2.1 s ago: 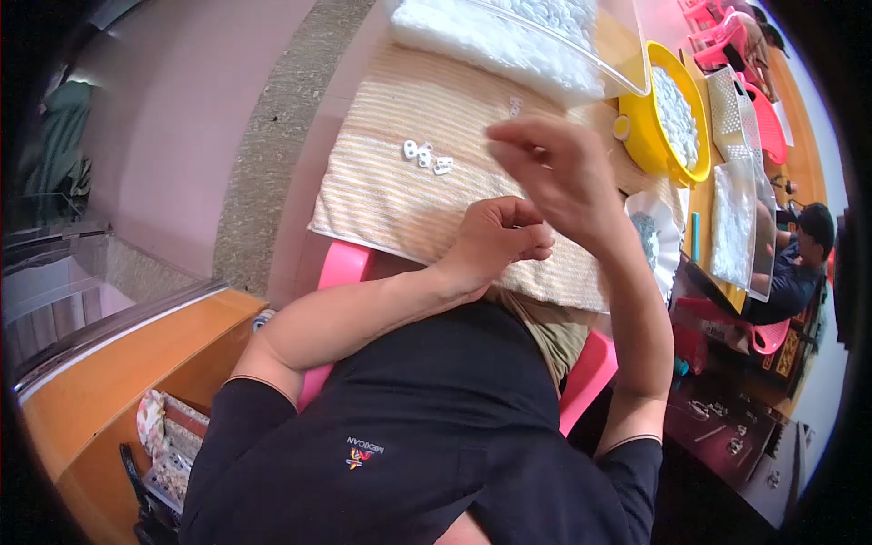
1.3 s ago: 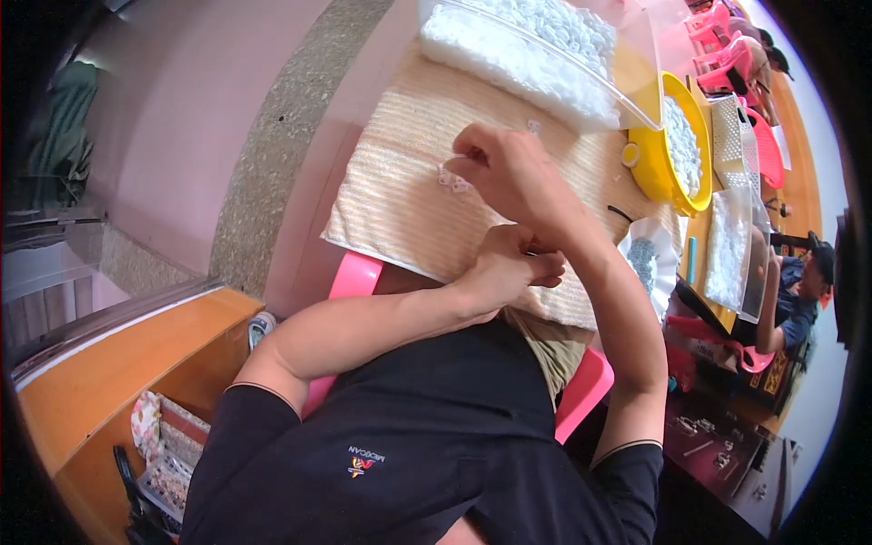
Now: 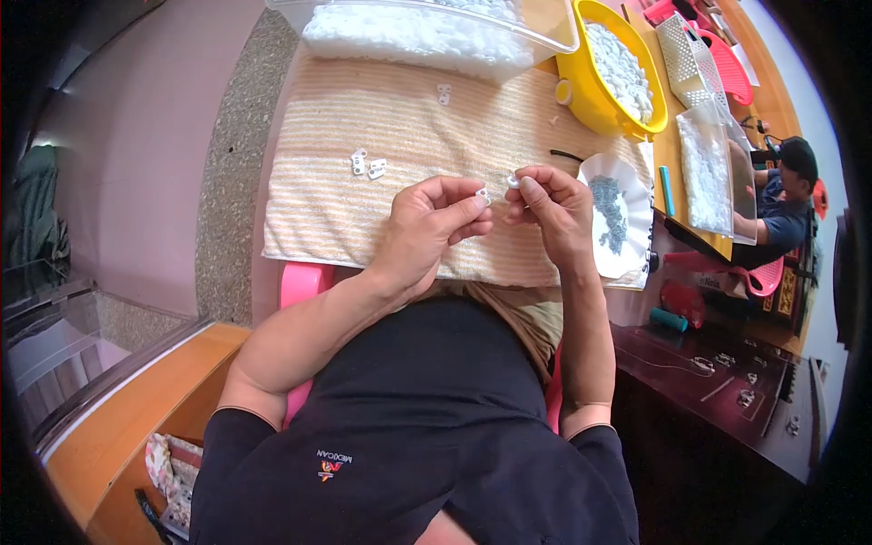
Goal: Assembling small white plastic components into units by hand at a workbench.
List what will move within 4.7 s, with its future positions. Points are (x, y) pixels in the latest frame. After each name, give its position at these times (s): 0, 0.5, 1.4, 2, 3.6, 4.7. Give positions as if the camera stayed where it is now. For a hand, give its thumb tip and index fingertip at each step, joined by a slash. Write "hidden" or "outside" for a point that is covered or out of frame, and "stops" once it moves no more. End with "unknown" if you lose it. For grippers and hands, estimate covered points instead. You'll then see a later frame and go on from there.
white oval plastic shell with holes: (514, 181) (514, 185) (492, 202) (502, 200) (504, 203) (505, 212)
small white plastic insert: (484, 196) (482, 195) (483, 191) (485, 198) (487, 209) (493, 213)
left hand: (479, 198)/(480, 191) (477, 196)/(479, 189) (477, 193)/(480, 185) (477, 199)/(480, 191) (483, 208)/(487, 203) (490, 214)/(491, 210)
right hand: (521, 188)/(516, 174) (518, 187)/(514, 182) (494, 213)/(483, 194) (501, 212)/(496, 188) (505, 216)/(497, 192) (506, 227)/(497, 199)

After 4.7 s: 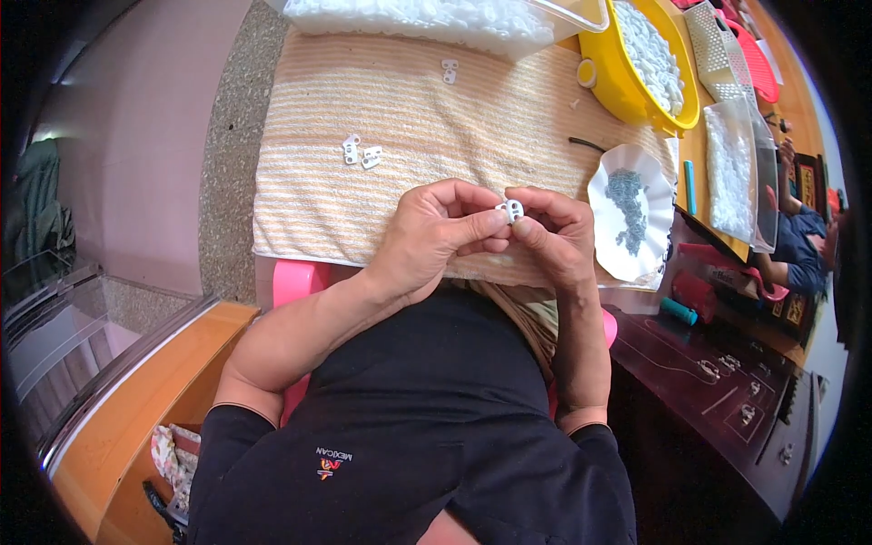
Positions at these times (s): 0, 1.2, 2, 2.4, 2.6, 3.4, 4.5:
white oval plastic shell with holes: (514, 211) (517, 229) (532, 231) hidden hidden hidden hidden
small white plastic insert: (501, 210) (507, 226) hidden hidden hidden hidden hidden
left hand: (497, 211)/(499, 205) (505, 229)/(500, 229) (510, 234)/(507, 233) (510, 230)/(512, 228) (505, 224)/(509, 222) (503, 223)/(507, 221) (518, 242)/(515, 238)
right hand: (515, 224)/(507, 191) (515, 247)/(510, 214) (527, 239)/(531, 228) (688, 93)/(686, 85) (688, 92)/(691, 83) (640, 233)/(649, 220) (633, 225)/(641, 216)

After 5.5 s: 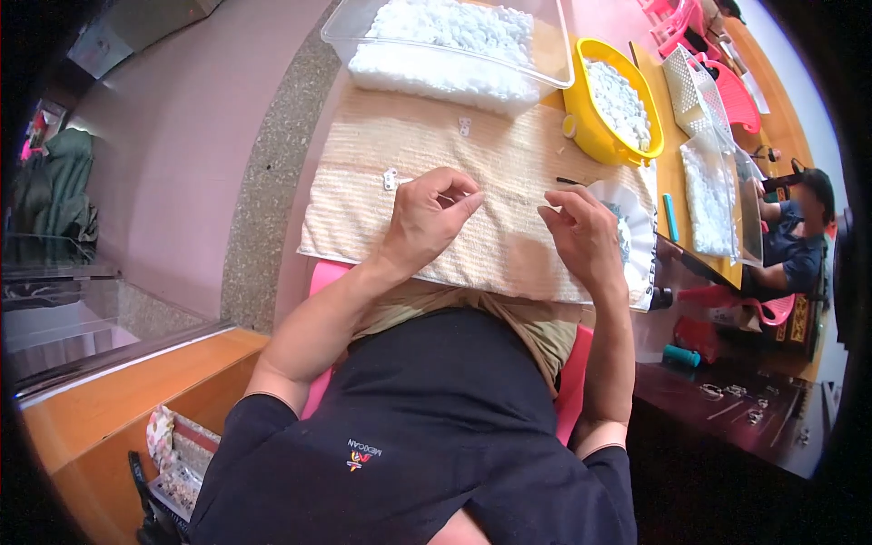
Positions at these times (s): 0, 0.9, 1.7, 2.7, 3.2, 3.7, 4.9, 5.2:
handful of white plastic parts: hidden hidden hidden (491, 48) (490, 18) (456, 151) (452, 171) (452, 171)
left hand: (477, 197)/(473, 193) (503, 234)/(497, 229) (499, 227)/(492, 222) (497, 222)/(491, 215) (500, 223)/(494, 219) (499, 227)/(496, 227) (504, 235)/(497, 230) unknown
right hand: (548, 210)/(554, 200) (502, 65)/(501, 58) (470, 97)/(465, 75) (459, 57)/(466, 53) (444, 26)/(451, 32) (438, 158)/(442, 143) (478, 142)/(473, 130) (472, 138)/(474, 131)

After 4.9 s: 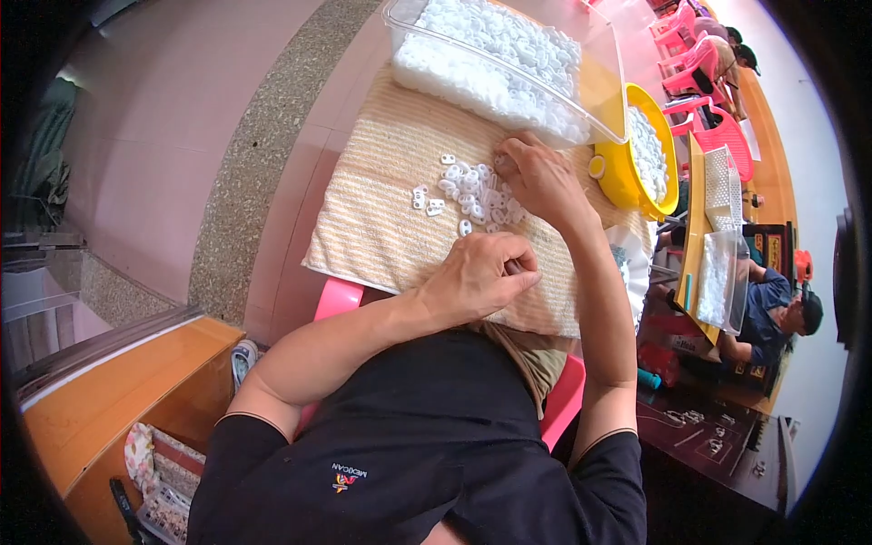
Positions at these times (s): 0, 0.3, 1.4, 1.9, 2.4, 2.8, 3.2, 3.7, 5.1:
small white plastic insert: hidden hidden hidden hidden hidden hidden hidden (525, 205) (501, 213)
right hand: (512, 168)/(507, 153) (506, 162)/(507, 154) (495, 174)/(490, 163) (527, 207)/(527, 190) (516, 211)/(520, 201) (513, 209)/(515, 198) (508, 211)/(513, 199) (528, 208)/(527, 202) (509, 226)/(508, 216)

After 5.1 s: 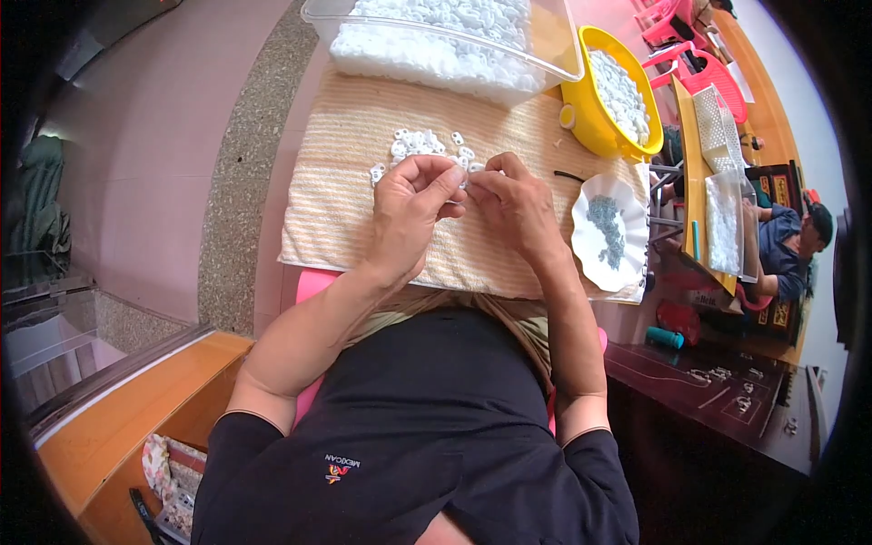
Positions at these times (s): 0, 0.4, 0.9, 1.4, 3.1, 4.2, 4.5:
small white plastic insert: (462, 177) (465, 173) (470, 174) (485, 183) (486, 199) (487, 202) (491, 207)
left hand: (456, 171)/(456, 169) (458, 170)/(458, 169) (464, 173)/(462, 172) (481, 185)/(480, 183) (480, 200)/(481, 194) (483, 205)/(483, 198) unknown
right hand: (481, 191)/(478, 181) (481, 188)/(476, 181) (490, 178)/(493, 173) (491, 182)/(484, 193) (605, 261)/(610, 253) (609, 248)/(612, 238) (609, 247)/(613, 242)

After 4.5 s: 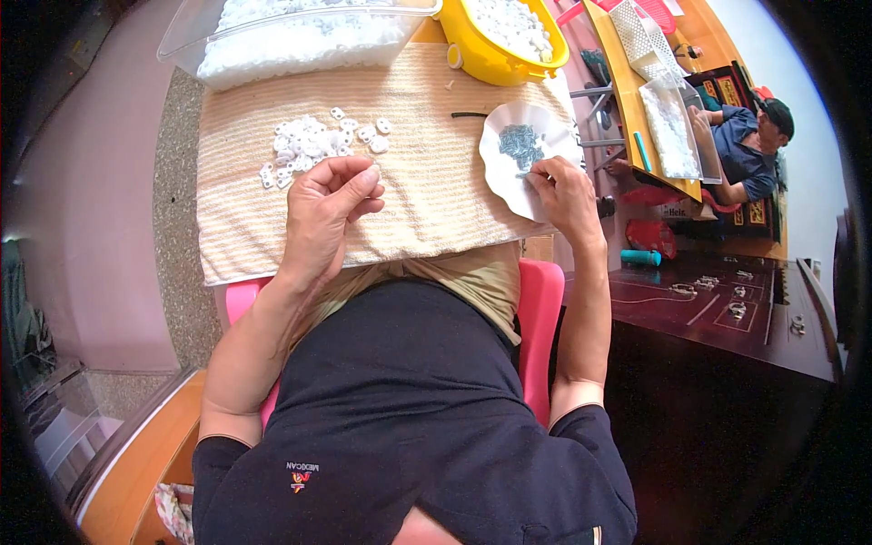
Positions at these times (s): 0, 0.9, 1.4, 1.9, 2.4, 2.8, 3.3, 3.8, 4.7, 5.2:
small white plastic insert: (378, 170) (391, 178) stops
right hand: (536, 176)/(540, 170) (427, 174)/(422, 171) (407, 179)/(400, 178) (412, 180)/(404, 180) (414, 181)/(405, 182) (413, 185)/(407, 183) (412, 185)/(406, 184) (418, 179)/(407, 182) (418, 179)/(407, 182) (428, 173)/(423, 168)

